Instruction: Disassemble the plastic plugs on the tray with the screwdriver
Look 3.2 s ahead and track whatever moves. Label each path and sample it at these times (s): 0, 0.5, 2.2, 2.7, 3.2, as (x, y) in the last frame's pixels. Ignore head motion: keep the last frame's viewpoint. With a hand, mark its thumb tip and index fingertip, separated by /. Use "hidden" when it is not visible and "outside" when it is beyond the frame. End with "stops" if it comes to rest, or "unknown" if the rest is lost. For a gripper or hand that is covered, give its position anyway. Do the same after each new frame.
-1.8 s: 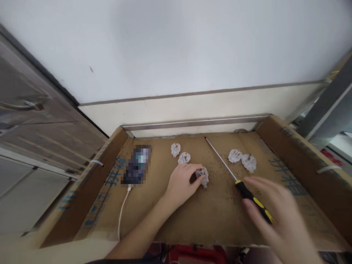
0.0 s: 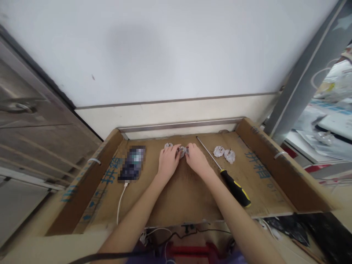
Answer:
black and yellow screwdriver: (228, 179) (228, 179) (322, 153) (334, 150) (321, 150)
white plastic plug: (219, 151) (218, 151) (199, 174) (198, 174) (201, 176)
left hand: (180, 152)/(181, 146) (180, 153)/(173, 142) (202, 175)/(202, 168) (201, 175)/(201, 168) (205, 176)/(204, 167)
right hand: (183, 154)/(187, 148) (219, 154)/(220, 143) outside/(344, 143) outside outside

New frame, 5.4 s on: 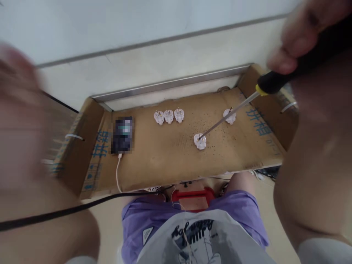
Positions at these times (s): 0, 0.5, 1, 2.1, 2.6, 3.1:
black and yellow screwdriver: hidden hidden hidden hidden (247, 10) (252, 36)

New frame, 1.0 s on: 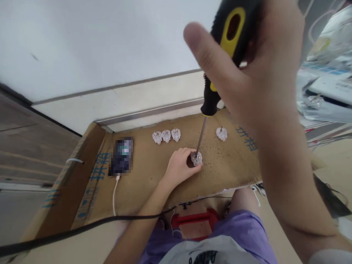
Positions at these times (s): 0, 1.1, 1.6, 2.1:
black and yellow screwdriver: (216, 81) hidden (212, 86) (220, 94)

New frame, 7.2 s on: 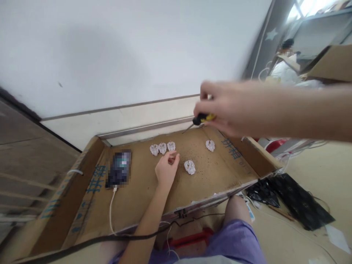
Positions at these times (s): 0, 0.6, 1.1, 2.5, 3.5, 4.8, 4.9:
black and yellow screwdriver: (201, 119) (209, 161) (214, 165) stops
white plastic plug: (190, 167) (190, 167) (191, 158) (186, 161) (187, 161) (186, 165) (186, 165)
clear plastic plug cover: hidden hidden hidden (191, 152) (198, 159) stops
left hand: (177, 156)/(176, 153) (174, 155)/(174, 154) (185, 164)/(182, 153) (187, 164)/(187, 159) (188, 164)/(189, 162) (178, 156)/(179, 156) (177, 156)/(177, 155)
right hand: (204, 122)/(201, 117) (211, 173)/(202, 165) (187, 161)/(189, 155) (188, 156)/(189, 150) (197, 156)/(198, 151) (188, 152)/(189, 146) (196, 158)/(197, 152)

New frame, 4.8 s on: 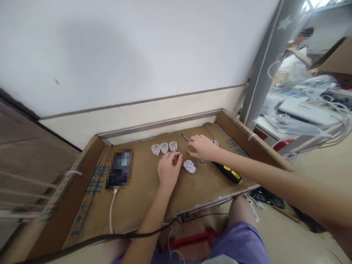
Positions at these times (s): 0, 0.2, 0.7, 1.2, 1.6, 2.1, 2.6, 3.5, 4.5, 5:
black and yellow screwdriver: (219, 166) (219, 166) (219, 166) (218, 162) (225, 154) (249, 117) hidden (255, 122) (246, 125) hidden
clear plastic plug cover: (202, 161) (202, 161) (200, 165) (199, 165) (199, 165) (194, 163) (195, 167) stops
left hand: (181, 156)/(181, 156) (179, 156)/(180, 155) (171, 156)/(171, 153) unknown
right hand: (190, 152)/(192, 146) (199, 159)/(200, 152) (202, 161)/(206, 161) (226, 179)/(225, 167) (235, 167)/(239, 155) (243, 95)/(242, 114) (234, 101)/(239, 123) (238, 97)/(243, 122) (235, 97)/(238, 124) (229, 103)/(238, 122)

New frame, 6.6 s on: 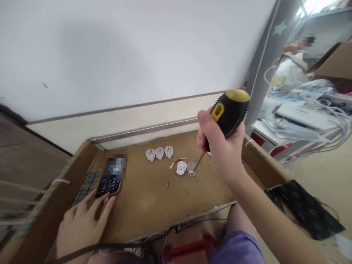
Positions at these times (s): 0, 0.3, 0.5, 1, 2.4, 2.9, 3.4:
black and yellow screwdriver: (216, 131) (213, 132) (207, 132) (205, 131) (207, 120) (206, 122) (206, 123)
clear plastic plug cover: (191, 168) (191, 168) (191, 168) (191, 168) (183, 173) stops
right hand: (196, 112)/(210, 129) (196, 114)/(209, 131) (186, 117)/(199, 133) (183, 117)/(196, 133) (197, 110)/(202, 117) unknown

